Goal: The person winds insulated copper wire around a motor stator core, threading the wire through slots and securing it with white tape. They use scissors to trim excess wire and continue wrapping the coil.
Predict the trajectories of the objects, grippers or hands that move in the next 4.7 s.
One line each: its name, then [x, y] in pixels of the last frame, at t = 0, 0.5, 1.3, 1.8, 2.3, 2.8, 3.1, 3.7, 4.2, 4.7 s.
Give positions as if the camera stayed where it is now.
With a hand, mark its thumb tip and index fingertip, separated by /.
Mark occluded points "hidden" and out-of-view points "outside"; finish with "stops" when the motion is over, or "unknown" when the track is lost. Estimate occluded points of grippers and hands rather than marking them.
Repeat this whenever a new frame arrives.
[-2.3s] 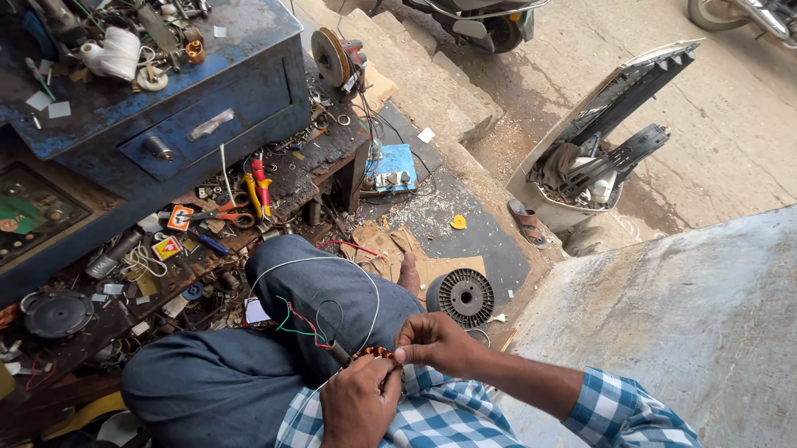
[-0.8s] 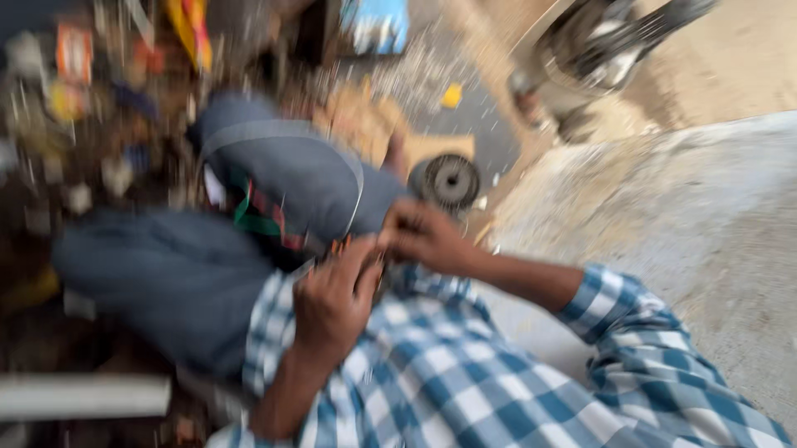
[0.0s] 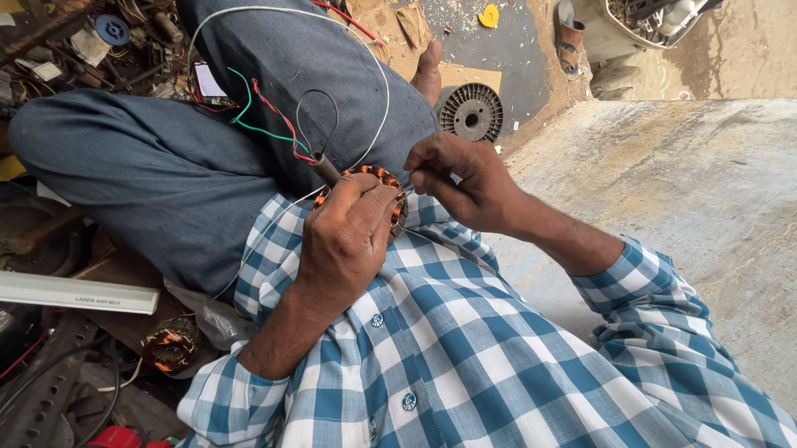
left hand: [396, 201]/[392, 184] [401, 203]/[380, 151] [397, 196]/[382, 155] [385, 184]/[371, 150] [398, 196]/[383, 150] [397, 196]/[386, 146] [398, 194]/[388, 145] [396, 191]/[393, 147] stops
right hand: [414, 182]/[414, 171] [400, 198]/[401, 190] [407, 200]/[403, 183] [410, 190]/[409, 179] [404, 187]/[414, 183] [408, 179]/[413, 196] [408, 207]/[412, 183] [416, 190]/[405, 173] [412, 191]/[417, 171] [415, 179]/[419, 184]

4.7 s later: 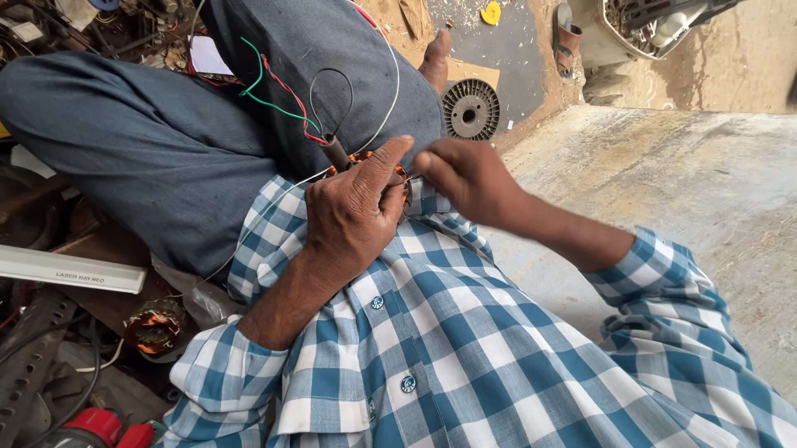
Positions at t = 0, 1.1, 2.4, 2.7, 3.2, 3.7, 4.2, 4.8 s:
left hand: [398, 175]/[401, 134] [398, 169]/[402, 127] [406, 179]/[409, 147] stops
right hand: [420, 166]/[423, 172] [422, 177]/[414, 159] [427, 188]/[431, 161] [421, 171]/[424, 174] [421, 172]/[421, 188] [427, 170]/[427, 188] [428, 171]/[427, 182] [433, 182]/[429, 171]

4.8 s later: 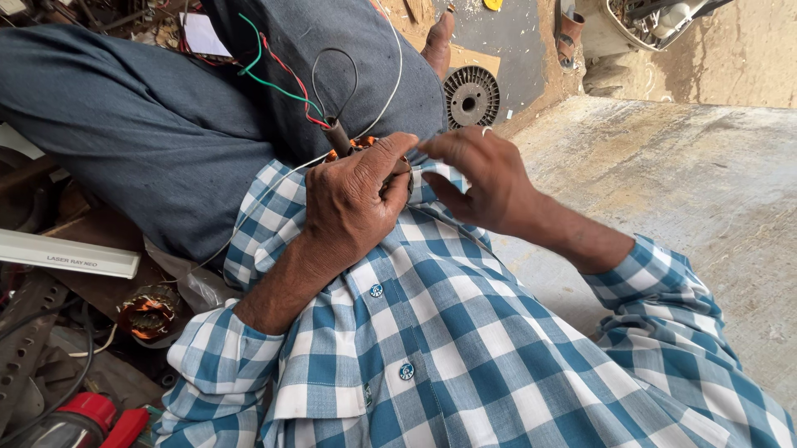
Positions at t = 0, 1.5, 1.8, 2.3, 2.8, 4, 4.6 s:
left hand: [406, 167]/[408, 135] [399, 158]/[403, 121] [399, 161]/[404, 122] [391, 167]/[392, 132] [379, 180]/[376, 167] [375, 182]/[382, 162] [380, 187]/[381, 167]
right hand: [429, 170]/[426, 159] [427, 162]/[424, 144] [409, 158]/[415, 158] [409, 159]/[405, 149] [417, 157]/[408, 149] [396, 178]/[385, 141] [407, 190]/[391, 178]

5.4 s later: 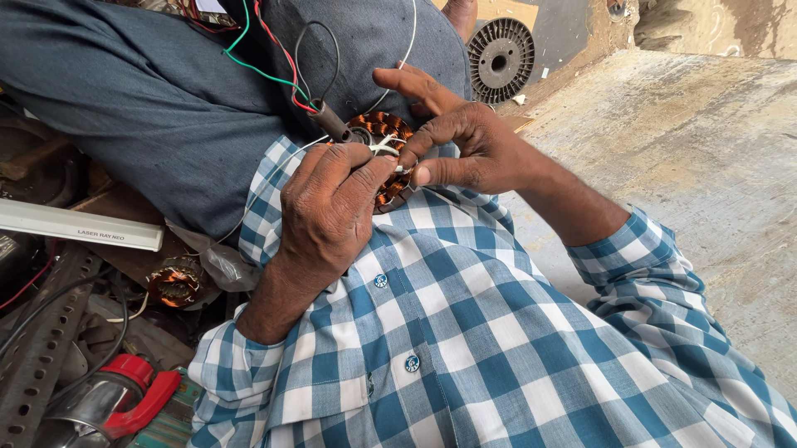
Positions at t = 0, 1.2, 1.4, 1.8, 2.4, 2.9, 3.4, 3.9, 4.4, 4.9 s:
right hand: [418, 186]/[404, 170] [402, 177]/[411, 159] [419, 175]/[421, 168] [407, 180]/[418, 151] [423, 164]/[428, 162] [427, 167]/[417, 153] [418, 165]/[416, 150] [411, 172]/[409, 165] [408, 172]/[385, 157] [405, 167]/[388, 165]

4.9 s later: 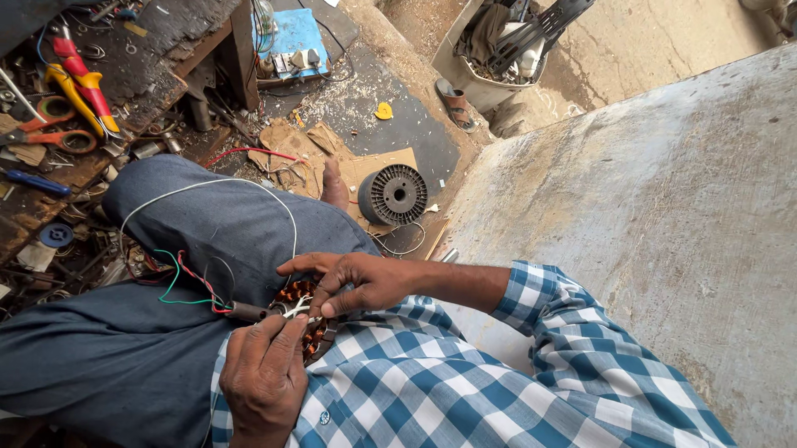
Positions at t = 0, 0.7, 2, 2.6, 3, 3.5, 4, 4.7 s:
right hand: [326, 320]/[315, 324] [327, 319]/[328, 317] [336, 321]/[332, 314] [327, 314]/[323, 310] [328, 313]/[328, 304] [327, 310]/[328, 304] [323, 314]/[325, 306] [329, 319]/[330, 318]

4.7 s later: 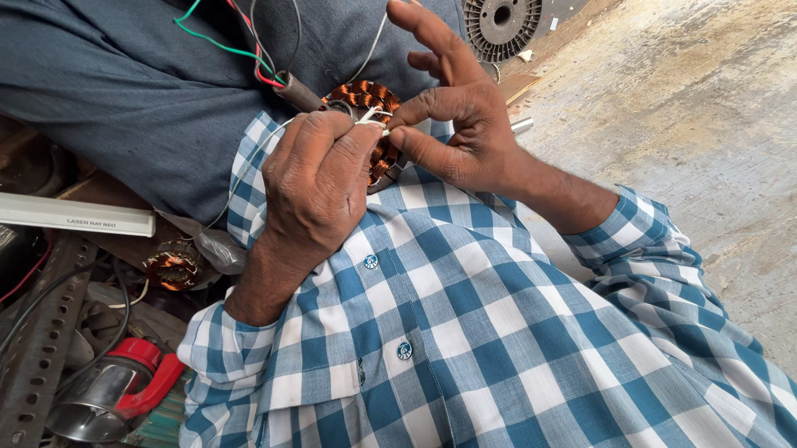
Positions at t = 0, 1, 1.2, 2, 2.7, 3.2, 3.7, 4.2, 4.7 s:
copper-wound motor stator with shaft and lead wires: [356, 134] [357, 134] [356, 134] [360, 136] [362, 139] [379, 118] [364, 112] [365, 109] [370, 109]
left hand: [373, 136]/[371, 121] [368, 133]/[372, 119] [371, 130]/[373, 118] [354, 139]/[347, 138] [314, 135]/[282, 108] [397, 137]/[375, 101] [348, 126]/[321, 90] [351, 122]/[331, 84] [353, 126]/[334, 81]
right hand: [399, 141]/[400, 140] [402, 133]/[402, 130] [403, 131]/[399, 129] [373, 135]/[381, 132] [430, 83]/[411, 56] [435, 151]/[415, 109] [407, 139]/[398, 126] [392, 145]/[389, 136] [392, 166]/[386, 136]

